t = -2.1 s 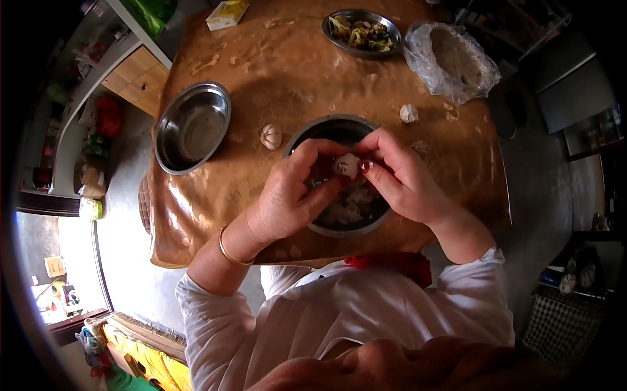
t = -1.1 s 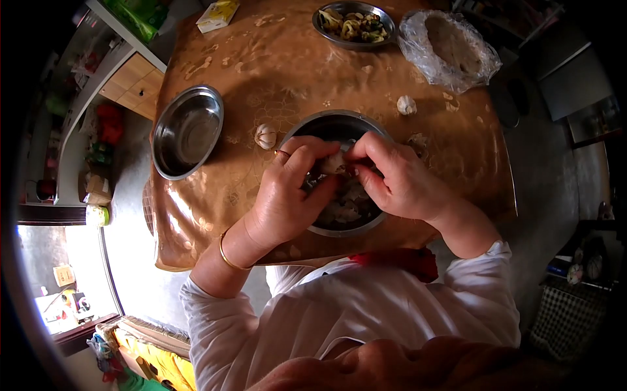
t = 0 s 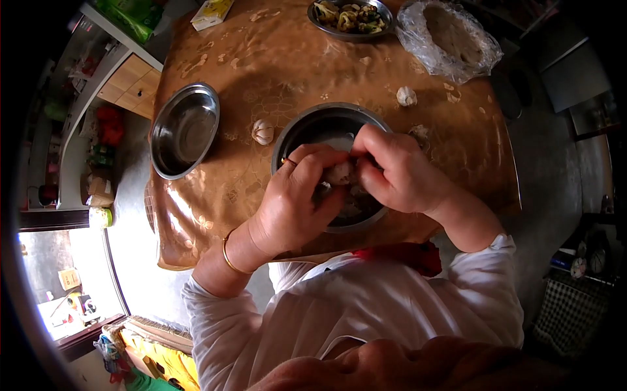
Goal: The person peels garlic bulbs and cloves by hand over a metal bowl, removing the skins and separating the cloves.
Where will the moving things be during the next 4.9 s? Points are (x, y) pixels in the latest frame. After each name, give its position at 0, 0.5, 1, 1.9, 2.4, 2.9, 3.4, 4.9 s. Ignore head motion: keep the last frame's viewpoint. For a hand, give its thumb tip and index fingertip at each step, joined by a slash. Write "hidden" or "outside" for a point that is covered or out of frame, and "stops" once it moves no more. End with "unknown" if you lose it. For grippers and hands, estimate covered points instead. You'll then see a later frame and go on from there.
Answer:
small white garlic bulb: (339, 173) (334, 162) (332, 164) (334, 166) (334, 164) (331, 156) (336, 160) (341, 165)
left hand: (331, 187)/(340, 153) (326, 182)/(335, 145) (327, 181)/(330, 150) (328, 182)/(332, 152) (323, 182)/(333, 150) (323, 176)/(327, 139) (325, 177)/(334, 144) (328, 182)/(337, 140)
right hand: (358, 163)/(363, 154) (362, 158)/(367, 148) (357, 168)/(350, 158) (355, 174)/(353, 163) (350, 176)/(355, 159) (355, 162)/(358, 149) (352, 171)/(357, 158) (352, 170)/(347, 157)

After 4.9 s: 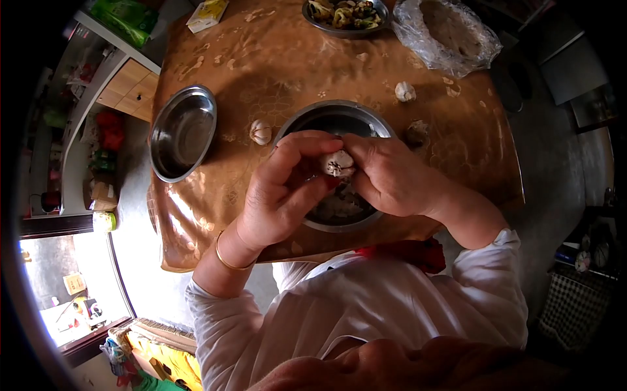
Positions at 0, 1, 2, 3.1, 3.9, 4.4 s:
small white garlic bulb: (338, 163) (331, 165) (326, 158) (311, 139) (320, 150) (323, 154)
left hand: (325, 181)/(333, 139) (322, 181)/(335, 137) (325, 181)/(332, 136) (312, 162)/(307, 123) (316, 168)/(325, 132) (318, 171)/(327, 134)
right hand: (349, 168)/(344, 155) (343, 172)/(345, 157) (348, 170)/(345, 153) (348, 147)/(349, 147) (336, 157)/(343, 145) (336, 157)/(340, 148)

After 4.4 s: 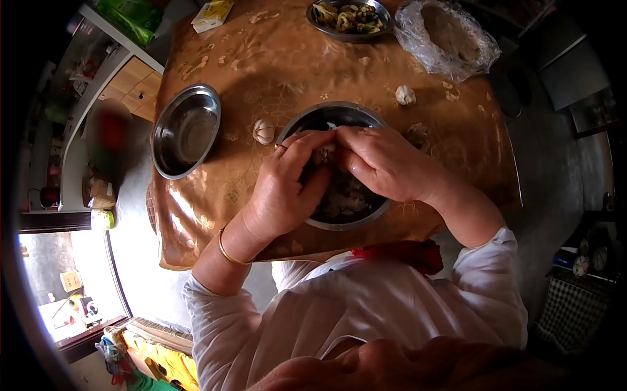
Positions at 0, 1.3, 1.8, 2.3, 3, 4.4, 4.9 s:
small white garlic bulb: (325, 152) (314, 139) (317, 137) (309, 136) (321, 151) (325, 155) (325, 155)
left hand: (320, 169)/(330, 133) (309, 155)/(314, 118) (314, 153)/(313, 120) (304, 152)/(305, 117) (320, 170)/(320, 138) (327, 173)/(325, 142) (326, 175)/(324, 139)

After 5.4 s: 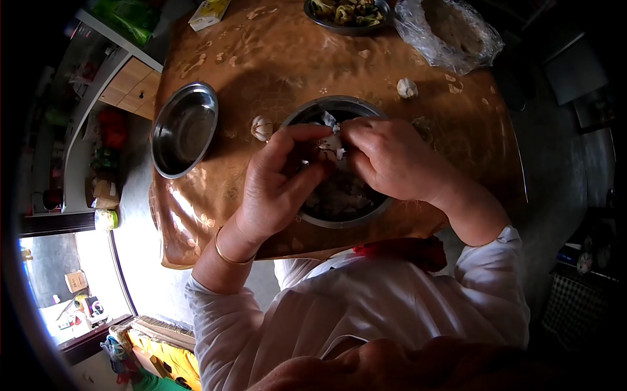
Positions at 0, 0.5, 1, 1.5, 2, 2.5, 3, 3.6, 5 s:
small white garlic bulb: (325, 149) (320, 148) (326, 154) (326, 154) (327, 151) (330, 154) (319, 149) (318, 148) (313, 152)
left hand: (319, 171)/(324, 130) (320, 169)/(321, 130) (325, 171)/(321, 135) (325, 173)/(323, 136) (325, 173)/(322, 134) (329, 177)/(323, 134) (324, 169)/(318, 133) (322, 172)/(320, 134) (313, 165)/(309, 138)

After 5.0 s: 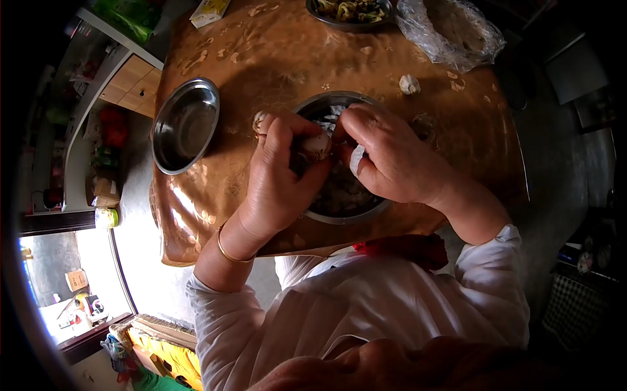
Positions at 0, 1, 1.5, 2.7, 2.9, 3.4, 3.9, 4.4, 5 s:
small white garlic bulb: (315, 147) (318, 136) (323, 142) (318, 137) (318, 133) (320, 135) (323, 146) (324, 147) (331, 148)
left hand: (315, 160)/(312, 132) (320, 155)/(320, 114) (324, 164)/(324, 127) (320, 161)/(319, 115) (316, 156)/(318, 110) (316, 160)/(323, 119) (324, 173)/(326, 125) (320, 165)/(325, 132) (327, 168)/(325, 132)

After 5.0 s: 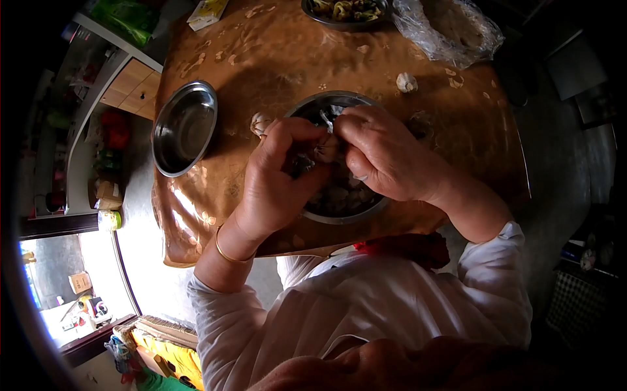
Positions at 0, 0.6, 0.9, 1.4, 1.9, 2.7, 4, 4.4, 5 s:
small white garlic bulb: (326, 149) (319, 140) (318, 138) (319, 140) (326, 146) (327, 149) (310, 130) (314, 135) (269, 116)
left hand: (323, 168)/(320, 133) (319, 159)/(318, 124) (307, 152)/(317, 123) (311, 161)/(317, 119) (321, 169)/(324, 129) (317, 167)/(324, 134) (301, 142)/(308, 115) (312, 153)/(316, 121) (273, 127)/(272, 102)
right hand: (346, 151)/(348, 144) (350, 150)/(353, 144) (351, 155)/(354, 149) (348, 150)/(358, 144) (343, 153)/(352, 145) (339, 153)/(348, 145) (348, 150)/(344, 136) (337, 143)/(342, 139) (345, 143)/(343, 132)

